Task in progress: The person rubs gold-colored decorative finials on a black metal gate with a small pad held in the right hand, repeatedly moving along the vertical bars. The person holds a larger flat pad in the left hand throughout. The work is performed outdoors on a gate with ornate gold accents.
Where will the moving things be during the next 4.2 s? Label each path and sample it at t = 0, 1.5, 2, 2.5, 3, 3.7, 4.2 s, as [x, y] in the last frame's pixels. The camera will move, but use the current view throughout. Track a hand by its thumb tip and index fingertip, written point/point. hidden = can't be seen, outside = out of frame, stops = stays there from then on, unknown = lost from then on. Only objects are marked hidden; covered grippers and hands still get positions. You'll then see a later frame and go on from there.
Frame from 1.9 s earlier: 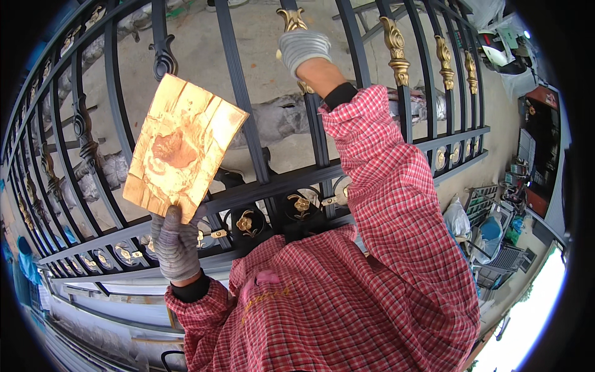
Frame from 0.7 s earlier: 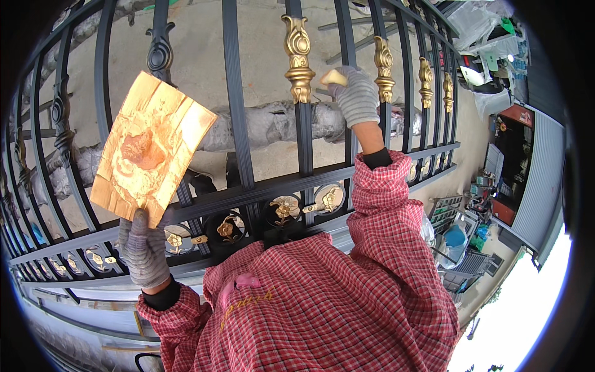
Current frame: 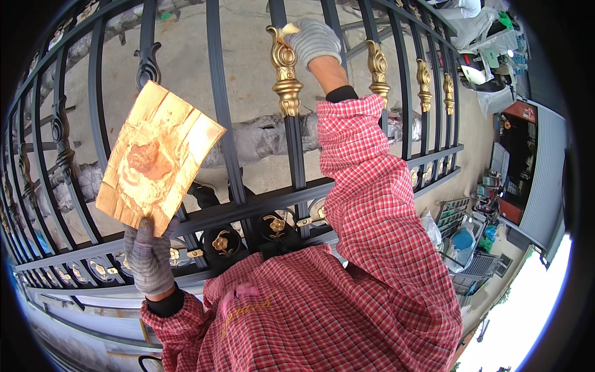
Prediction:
gold-painted cardboard palette: [157, 158] [145, 172] [152, 170] [158, 169] [170, 165] [179, 150] [176, 155]
small yellow sponge: [289, 30] [297, 27] [301, 72] [313, 74] [290, 55] [283, 27] [287, 24]
left hand: [143, 224]/[139, 194] [134, 233]/[135, 208] [141, 235]/[138, 207] [149, 232]/[142, 203] [164, 231]/[152, 198] [172, 215]/[160, 186] [168, 221]/[156, 191]
right hand: [289, 33]/[298, 31] [296, 37]/[304, 30] [296, 77]/[300, 70] [308, 78]/[313, 69] [285, 62]/[292, 54] [278, 30]/[288, 27] [285, 32]/[293, 26]

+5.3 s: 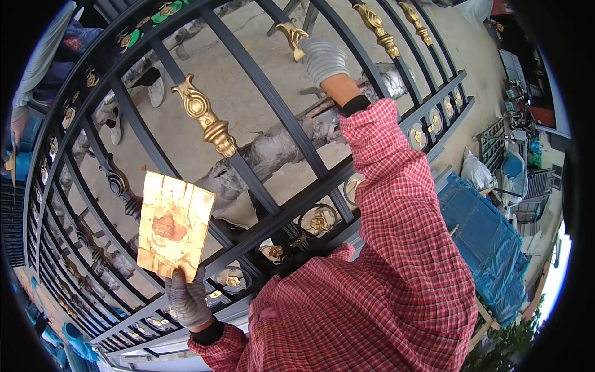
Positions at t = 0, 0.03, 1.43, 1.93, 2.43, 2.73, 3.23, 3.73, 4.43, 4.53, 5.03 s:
gold-painted cardboard palette: [174, 226] [175, 224] [185, 232] [203, 250] [225, 217] [245, 178] [255, 157] [257, 155] [243, 163] [244, 167] [216, 200]
small yellow sponge: [298, 54] [298, 58] [324, 80] [335, 66] [306, 54] [287, 40] [295, 32] [303, 25] [290, 19] [284, 21] [309, 44]
left hand: [175, 278]/[168, 255] [177, 275]/[170, 253] [188, 283]/[182, 262] [211, 301]/[198, 278] [236, 274]/[217, 250] [254, 229]/[232, 212] [263, 205]/[240, 192] [267, 203]/[242, 190] [258, 214]/[232, 201] [256, 213]/[232, 202] [236, 250]/[222, 233]
right hand: [293, 60]/[297, 53] [296, 56]/[299, 50] [333, 74]/[331, 69] [331, 68]/[328, 61] [309, 55]/[308, 45] [290, 37]/[294, 31] [284, 50]/[280, 45] [298, 29]/[301, 24] [285, 22]/[290, 22] [286, 27]/[290, 24] [302, 56]/[304, 46]

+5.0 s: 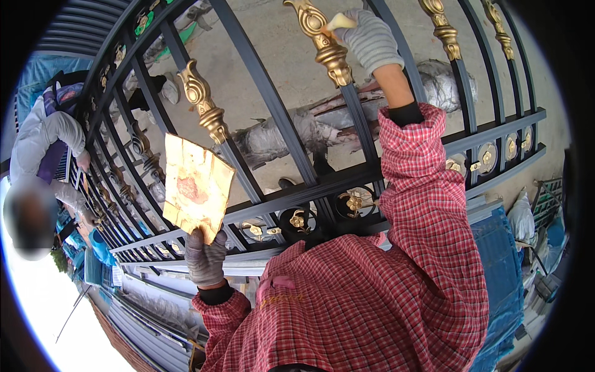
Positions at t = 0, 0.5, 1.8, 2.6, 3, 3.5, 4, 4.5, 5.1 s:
gold-painted cardboard palette: [196, 188] [188, 201] [185, 209] [193, 222] [197, 240] [191, 249] [169, 222] [167, 204] [150, 198]
small yellow sponge: [339, 22] [198, 64] [229, 132] [229, 125] [210, 236] [201, 253] hidden hidden [162, 165]
left hand: [195, 236]/[199, 213] [193, 243]/[195, 224] [193, 253]/[191, 230] [203, 258]/[199, 236] [203, 266]/[200, 246] [196, 270]/[194, 252] [173, 251]/[171, 235] [167, 235]/[166, 220] [151, 220]/[153, 211]
right hand: [327, 38]/[335, 24] [196, 71]/[207, 63] [229, 127]/[230, 117] [232, 134]/[233, 113] [218, 245]/[207, 227] [202, 251]/[192, 244] [177, 243]/[173, 237] [179, 226]/[172, 217] [165, 173]/[162, 155]

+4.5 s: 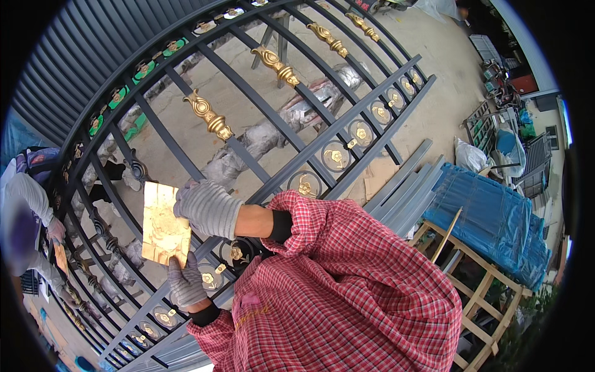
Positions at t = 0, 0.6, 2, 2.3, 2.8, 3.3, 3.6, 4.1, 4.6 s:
gold-painted cardboard palette: [167, 223] [138, 245] [141, 239] stops
small yellow sponge: hidden [164, 175] [153, 172] [143, 173] [150, 151] [137, 155] [144, 152] [144, 171] [161, 206]
left hand: [171, 260]/[166, 249] [142, 269]/[142, 264] [141, 265]/[149, 258] [143, 266]/[151, 259] [147, 265]/[153, 259] [146, 264]/[151, 259] [145, 265]/[151, 260] stops
right hand: [193, 217]/[185, 208] [167, 182]/[165, 165] [155, 170]/[152, 162] [144, 168]/[142, 161] [150, 155]/[149, 150] [140, 159]/[140, 153] [143, 158]/[143, 153] [146, 172]/[144, 163] [164, 202]/[160, 195]

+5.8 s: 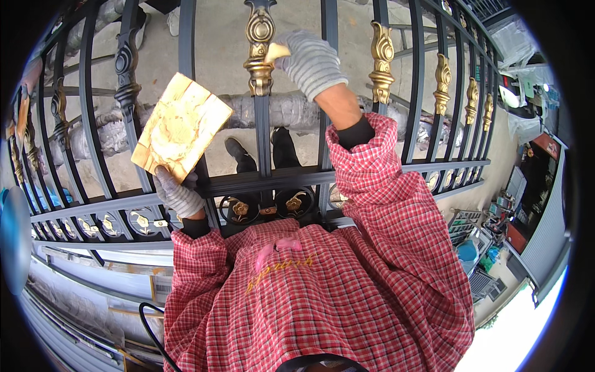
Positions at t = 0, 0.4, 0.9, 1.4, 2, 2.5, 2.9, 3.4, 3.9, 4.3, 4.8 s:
gold-painted cardboard palette: [180, 128] [134, 135] [179, 103] [191, 98] [192, 98] [190, 100] [186, 102] [186, 102] [188, 99] [190, 94] [169, 142]
small yellow sponge: [276, 52] [302, 52] [264, 32] [261, 12] [292, 12] [282, 7] [291, 2] [277, 15] [283, 16] [287, 24] [290, 34]
left hand: [156, 168]/[163, 157] [132, 171]/[134, 165] [153, 143]/[162, 135] [168, 135]/[172, 128] [166, 134]/[171, 127] [166, 133]/[171, 131] [164, 135]/[172, 132] [165, 134]/[170, 132] [165, 131]/[172, 130] [168, 130]/[171, 126] [149, 185]/[156, 173]
right hand: [276, 58]/[277, 53] [298, 57]/[301, 51] [276, 37]/[277, 23] [272, 17]/[277, 10] [281, 14]/[295, 12] [283, 9]/[288, 9] [284, 3]/[294, 5] [280, 18]/[289, 14] [277, 26]/[287, 24] [255, 35]/[255, 33] [296, 33]/[300, 30]

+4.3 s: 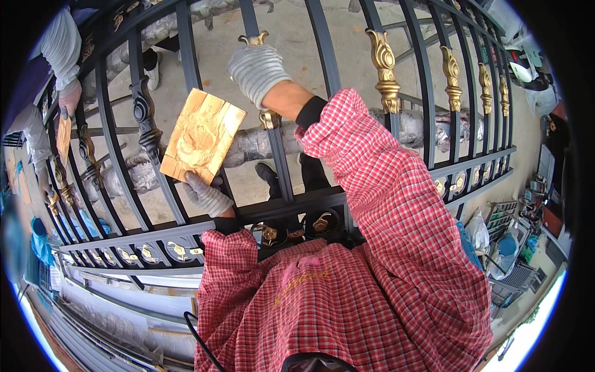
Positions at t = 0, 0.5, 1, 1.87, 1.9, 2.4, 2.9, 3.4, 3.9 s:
gold-painted cardboard palette: [202, 138] [192, 183] [192, 186] [195, 190] [193, 190] [196, 188] [198, 187] [198, 189] [204, 185]
small yellow sponge: [274, 53] [280, 62] [265, 63] [282, 98] [291, 94] [280, 88] [272, 58] [289, 49] [264, 32]
left hand: [188, 174]/[191, 168] [180, 223]/[185, 210] [185, 224]/[189, 214] [189, 228]/[197, 218] [188, 229]/[197, 218] [191, 227]/[197, 218] [192, 225]/[199, 215] [191, 225]/[198, 215] [196, 223]/[200, 214]
right hand: [247, 71]/[247, 69] [285, 61]/[289, 55] [266, 65]/[271, 56] [287, 96]/[283, 86] [293, 95]/[289, 85] [284, 91]/[281, 81] [276, 61]/[272, 52] [292, 54]/[290, 40] [269, 41]/[268, 25]

